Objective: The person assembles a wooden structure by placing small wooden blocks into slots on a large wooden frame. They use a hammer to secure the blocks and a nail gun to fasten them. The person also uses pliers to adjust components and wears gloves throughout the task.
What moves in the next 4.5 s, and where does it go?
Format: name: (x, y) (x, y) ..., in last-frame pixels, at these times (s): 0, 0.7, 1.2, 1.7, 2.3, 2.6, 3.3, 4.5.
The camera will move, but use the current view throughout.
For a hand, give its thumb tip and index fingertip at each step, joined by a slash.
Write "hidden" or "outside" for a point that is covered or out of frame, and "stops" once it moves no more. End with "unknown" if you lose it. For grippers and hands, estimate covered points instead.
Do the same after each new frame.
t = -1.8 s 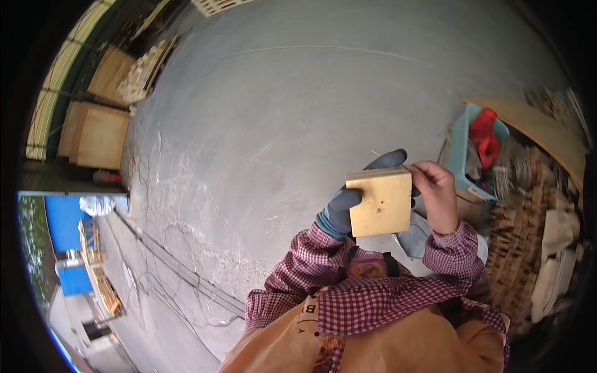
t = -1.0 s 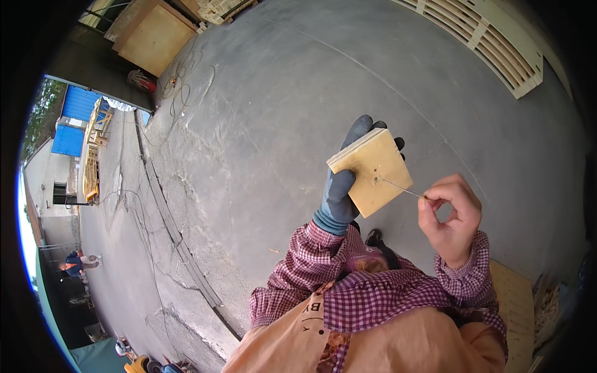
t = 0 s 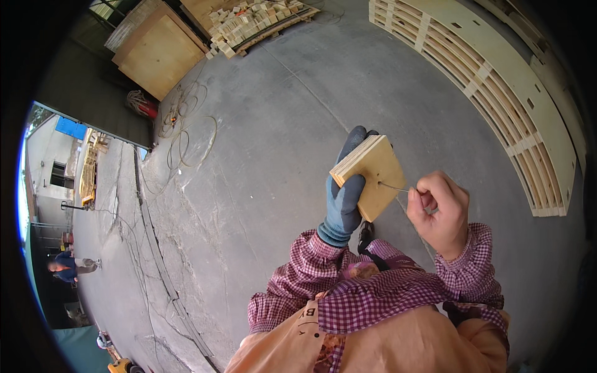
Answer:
square plywood block: (370, 177) (324, 7) outside outside outside outside outside outside
long steel nail: (394, 187) (330, 0) outside outside outside outside outside outside
left hand: (361, 180)/(360, 135) (316, 2)/(319, 2) outside outside outside outside outside outside
right hand: (413, 190)/(424, 194) outside outside outside outside outside outside outside

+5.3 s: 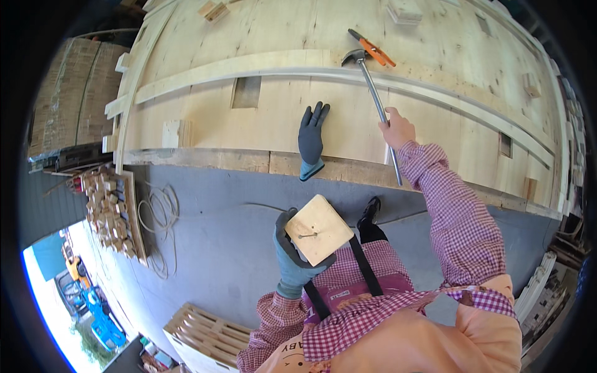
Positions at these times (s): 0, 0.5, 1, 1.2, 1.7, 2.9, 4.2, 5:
square plywood block: (318, 230) (365, 181) (402, 154) (411, 151) (409, 155) (396, 150) (398, 150) (401, 152)
long steel nail: (308, 236) (349, 182) (402, 153) (416, 151) (409, 156) (386, 147) (390, 152) (400, 154)
claw hammer with long metal handle: (375, 101) (366, 106) (446, 114) (452, 129) (457, 136) stops
left hand: (336, 258)/(286, 217) (380, 208)/(337, 169) (401, 181)/(383, 129) (403, 173)/(401, 125) (398, 176)/(399, 128) (382, 172)/(381, 122) (385, 174)/(385, 124) (389, 176)/(390, 125)
right hand: (385, 124)/(388, 117) (368, 129)/(376, 118) (468, 146)/(472, 144) (469, 161)/(473, 156) (415, 182)/(428, 139) (408, 184)/(415, 163) (417, 170)/(418, 160) (411, 160)/(411, 157)

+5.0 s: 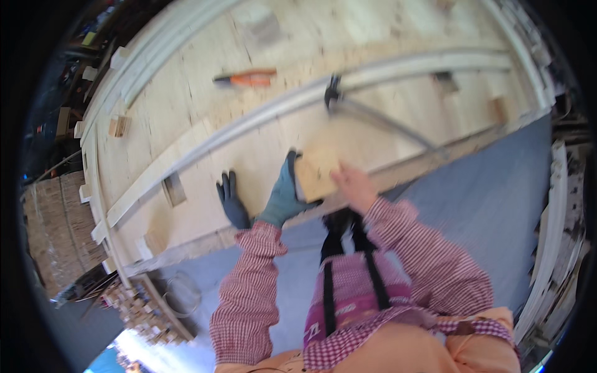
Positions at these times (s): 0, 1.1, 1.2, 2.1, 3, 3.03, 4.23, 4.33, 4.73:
square plywood block: (319, 172) (326, 168) (325, 170) (330, 166) (341, 168) (338, 171) (321, 173) (322, 172) (312, 174)
long steel nail: (319, 174) (326, 175) (326, 175) (338, 166) (357, 159) (354, 163) (328, 168) (328, 168) (301, 174)
left hand: (320, 201)/(293, 153) (298, 161)/(296, 158) (297, 162)/(292, 158) (320, 179)/(301, 170) (354, 198)/(347, 185) (351, 197)/(344, 185) (327, 209)/(316, 197) (317, 214)/(279, 195) (312, 193)/(291, 152)
right hand: (332, 174)/(336, 167) (331, 174)/(340, 173) (333, 175)/(338, 172) (340, 168)/(337, 144) (348, 152)/(339, 141) (345, 154)/(335, 144) (318, 160)/(315, 151) (317, 161)/(317, 152) (330, 137)/(323, 131)

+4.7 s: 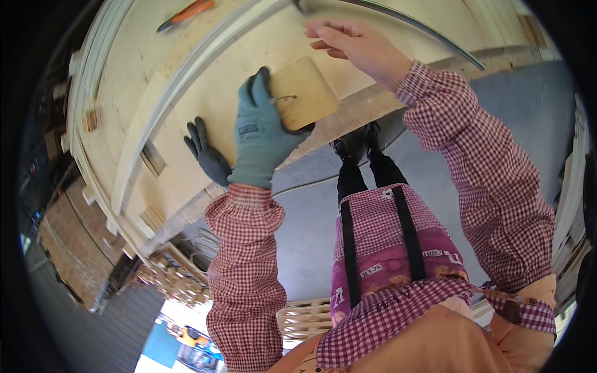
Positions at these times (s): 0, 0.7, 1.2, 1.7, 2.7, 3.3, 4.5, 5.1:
square plywood block: (301, 94) (303, 93) (309, 96) (307, 95) (310, 92) (321, 89) (328, 84) (329, 81)
long steel nail: (285, 97) (302, 94) (309, 94) (306, 92) (302, 92) stops
square-headed club hammer: hidden hidden hidden hidden hidden hidden (493, 81) (240, 179)
left hand: (308, 120)/(263, 70) (313, 124)/(273, 69) (318, 126)/(280, 67) (318, 126)/(276, 68) (314, 124)/(276, 68) (318, 112)/(285, 63) (322, 109)/(295, 63) (322, 110)/(294, 64)
right hand: (317, 37)/(307, 34) (346, 126)/(343, 97) (350, 130)/(351, 96) (349, 134)/(351, 100) (342, 111)/(343, 94) (395, 43)/(389, 26) (499, 133)/(507, 139) (375, 151)/(405, 175)

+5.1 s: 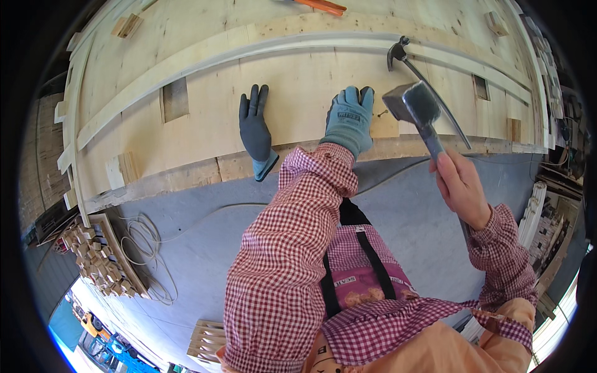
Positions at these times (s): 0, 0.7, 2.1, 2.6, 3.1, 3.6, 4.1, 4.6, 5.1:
square plywood block: (382, 117) (379, 116) (365, 123) (368, 121) (369, 113) (375, 117) (376, 116) (381, 121) (382, 116)
square-headed club hammer: (427, 132) (424, 125) (414, 137) (419, 152) (423, 155) (423, 155) (443, 136) (425, 120) (445, 110)
left hand: (365, 133)/(365, 94) (363, 130)/(365, 94) (361, 139)/(358, 94) (362, 137)/(359, 93) (372, 138)/(364, 83) (384, 116)/(374, 90) (379, 112)/(380, 91) (377, 114)/(371, 104) (378, 113)/(377, 95)
right hand: (439, 156)/(439, 177) (434, 149)/(436, 170) (416, 157)/(416, 168) (418, 172)/(417, 186) (425, 167)/(423, 186) (423, 170)/(422, 188) (445, 155)/(445, 178) (436, 142)/(439, 159) (447, 133)/(451, 150)

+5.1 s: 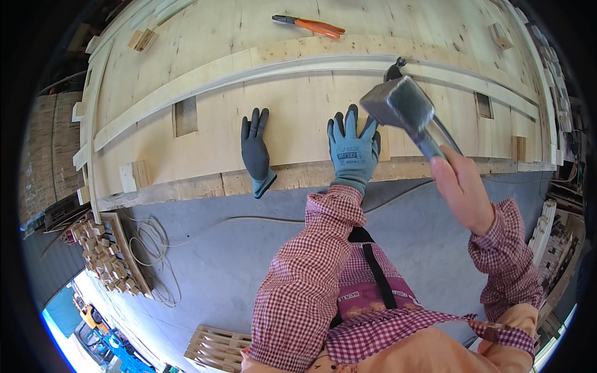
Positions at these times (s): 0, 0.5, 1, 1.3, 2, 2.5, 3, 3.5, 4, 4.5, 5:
square plywood block: (379, 140) (376, 141) (372, 143) (372, 144) (365, 139) (351, 136) (363, 139) (373, 144) (374, 139) stops
square-headed club hammer: (421, 138) (414, 148) (399, 147) (407, 145) (437, 179) (423, 207) (416, 177) (404, 150) (418, 133) (416, 123) (420, 109)
left hand: (375, 137)/(374, 119) (386, 147)/(373, 122) (388, 147)/(374, 124) (386, 147)/(374, 125) (363, 164)/(363, 110) (344, 158)/(351, 110) (357, 155)/(361, 110) (364, 157)/(364, 116) stops
right hand: (431, 160)/(438, 177) (422, 167)/(430, 179) (417, 165)/(428, 177) (419, 166)/(428, 178) (441, 198)/(435, 217) (428, 223)/(419, 239) (425, 196)/(425, 212) (420, 170)/(432, 187) (434, 159)/(443, 175) (431, 155)/(439, 172) (433, 144)/(440, 163)

